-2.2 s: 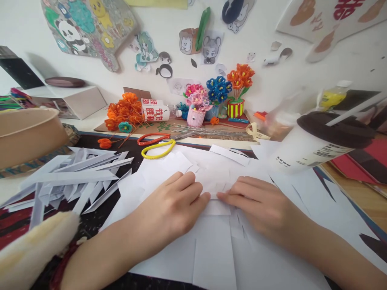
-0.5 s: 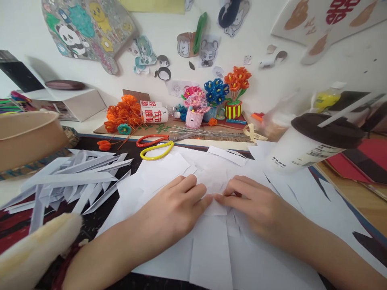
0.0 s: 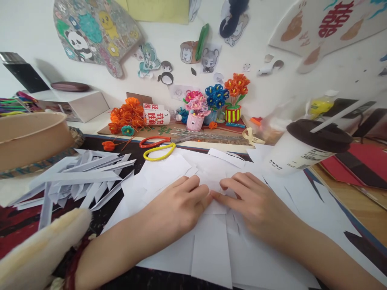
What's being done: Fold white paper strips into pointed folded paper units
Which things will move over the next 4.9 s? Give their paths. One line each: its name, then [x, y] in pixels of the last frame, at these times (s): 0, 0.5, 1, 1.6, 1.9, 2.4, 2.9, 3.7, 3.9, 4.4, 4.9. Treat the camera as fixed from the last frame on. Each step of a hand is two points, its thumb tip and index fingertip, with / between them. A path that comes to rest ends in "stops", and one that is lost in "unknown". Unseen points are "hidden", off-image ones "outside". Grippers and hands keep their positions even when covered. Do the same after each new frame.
left hand: [203, 203]/[202, 204] [204, 206]/[207, 203] [205, 204]/[209, 202] [205, 205]/[209, 202] [204, 205]/[208, 203] [205, 205]/[209, 201] [201, 200]/[211, 200] [204, 200]/[206, 204] [202, 197]/[207, 202] [199, 195]/[202, 200] [193, 195]/[199, 200]
right hand: [235, 195]/[213, 195] [245, 194]/[217, 198] [242, 189]/[220, 199] [245, 185]/[225, 193] [226, 194]/[216, 185] [223, 200]/[215, 202] [219, 205]/[217, 206] [220, 203]/[219, 208] [221, 202]/[220, 211] [222, 202]/[219, 209] [223, 203]/[217, 208]

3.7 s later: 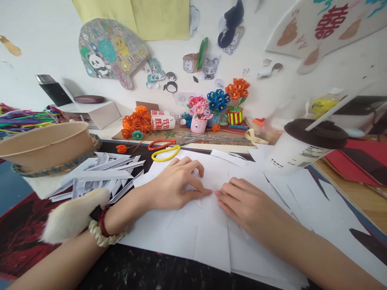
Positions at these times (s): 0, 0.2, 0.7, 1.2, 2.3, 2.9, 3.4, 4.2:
white paper strip folded narrow: [212, 197] [211, 198] [211, 196] [210, 195] [213, 198] [217, 205] [210, 181] [215, 196]
left hand: [206, 195]/[208, 199] [204, 192]/[209, 197] [201, 191]/[204, 196] [196, 190]/[202, 195] [204, 194]/[205, 194] [213, 198]/[211, 204] [218, 185]/[214, 183] [204, 191]/[201, 195]
right hand: [221, 197]/[220, 203] [221, 196]/[222, 205] [222, 196]/[221, 204] [222, 197]/[219, 203] [222, 196]/[221, 198] [225, 193]/[216, 188] [219, 199]/[215, 176] [224, 202]/[231, 202]

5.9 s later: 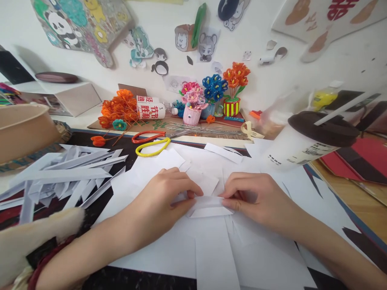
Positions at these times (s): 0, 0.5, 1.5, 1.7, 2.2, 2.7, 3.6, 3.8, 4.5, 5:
white paper strip folded narrow: [209, 206] [212, 207] [213, 206] [214, 206] [214, 209] [213, 210] [217, 213] [212, 212] [210, 211] [205, 214]
left hand: [192, 198]/[202, 202] [190, 200]/[212, 206] [204, 204]/[205, 207] [204, 204]/[206, 207] [199, 206]/[209, 204] [197, 214]/[205, 209] [195, 212]/[205, 207] [195, 213]/[206, 207] [193, 210]/[198, 208] [190, 206]/[192, 206]
right hand: [221, 200]/[225, 208] [229, 196]/[217, 207] [228, 202]/[223, 214] [228, 201]/[224, 212] [233, 195]/[223, 207] [241, 203]/[217, 207] [257, 244]/[223, 205] [252, 244]/[213, 204] [254, 237]/[217, 206] [250, 238]/[217, 208]

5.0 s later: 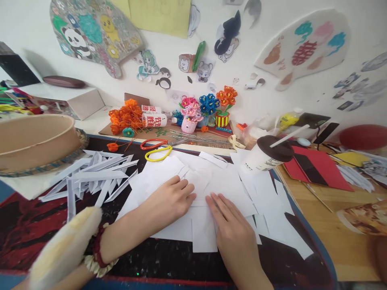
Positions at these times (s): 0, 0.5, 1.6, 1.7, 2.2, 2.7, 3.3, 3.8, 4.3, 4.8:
white paper strip folded narrow: [200, 204] [197, 204] [197, 202] [197, 203] [198, 204] [200, 200] [203, 205] [204, 212] [50, 186] hidden
left hand: [190, 198]/[191, 198] [180, 192]/[185, 203] [187, 197]/[188, 203] [187, 198]/[184, 206] [190, 201]/[182, 208] [188, 194]/[188, 204] [198, 202]/[193, 211] [204, 214]/[195, 218] [71, 171]/[79, 164] [176, 192]/[178, 191]
right hand: [227, 217]/[208, 200] [229, 218]/[208, 200] [210, 202]/[203, 208] [212, 204]/[202, 210] [209, 207]/[201, 205] [212, 199]/[209, 210] [209, 203]/[207, 214] [207, 213]/[209, 223] [224, 196]/[225, 205] [217, 197]/[212, 201]

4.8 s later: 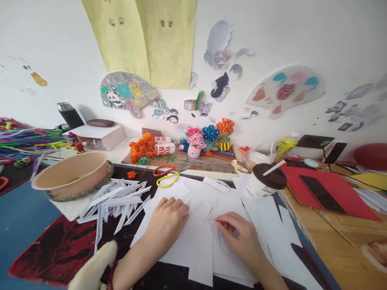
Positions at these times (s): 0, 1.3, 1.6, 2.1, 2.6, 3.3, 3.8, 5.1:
white rectangular paper strip: [201, 207] [203, 188] [204, 190] [205, 189] [201, 194] [200, 203] [201, 204] [199, 217]
left hand: [185, 216]/[186, 215] [196, 191]/[195, 193] [195, 193]/[196, 192] [193, 197]/[206, 187] [202, 197]/[202, 192] [206, 197]/[203, 206] [206, 199]/[201, 208] [200, 193]/[199, 201]
right hand: [220, 223]/[217, 226] [206, 186]/[205, 192] [204, 186]/[203, 199] [207, 187]/[201, 188] [206, 186]/[203, 200] [204, 191]/[206, 203] [205, 192]/[208, 206] [200, 200]/[212, 215]

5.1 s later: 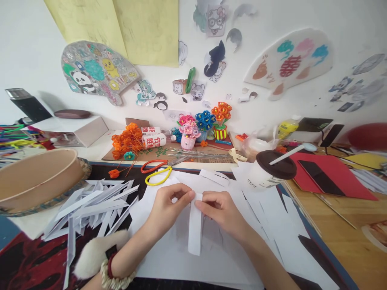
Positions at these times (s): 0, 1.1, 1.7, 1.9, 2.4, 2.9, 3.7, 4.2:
white rectangular paper strip: [195, 223] [201, 217] [209, 203] [215, 195] [208, 191] [221, 210] [202, 192] [200, 200]
left hand: [196, 193]/[194, 201] [199, 195]/[196, 211] [205, 203]/[201, 216] [207, 206]/[202, 220] [202, 199]/[197, 216] [201, 200]/[207, 186] [190, 192]/[190, 200] [196, 201]/[198, 212]
right hand: [196, 201]/[211, 217] [202, 195]/[207, 206] [214, 185]/[216, 194] [221, 180]/[224, 191] [205, 189]/[215, 208] [208, 193]/[211, 206] [205, 190]/[213, 202] [199, 197]/[202, 205]

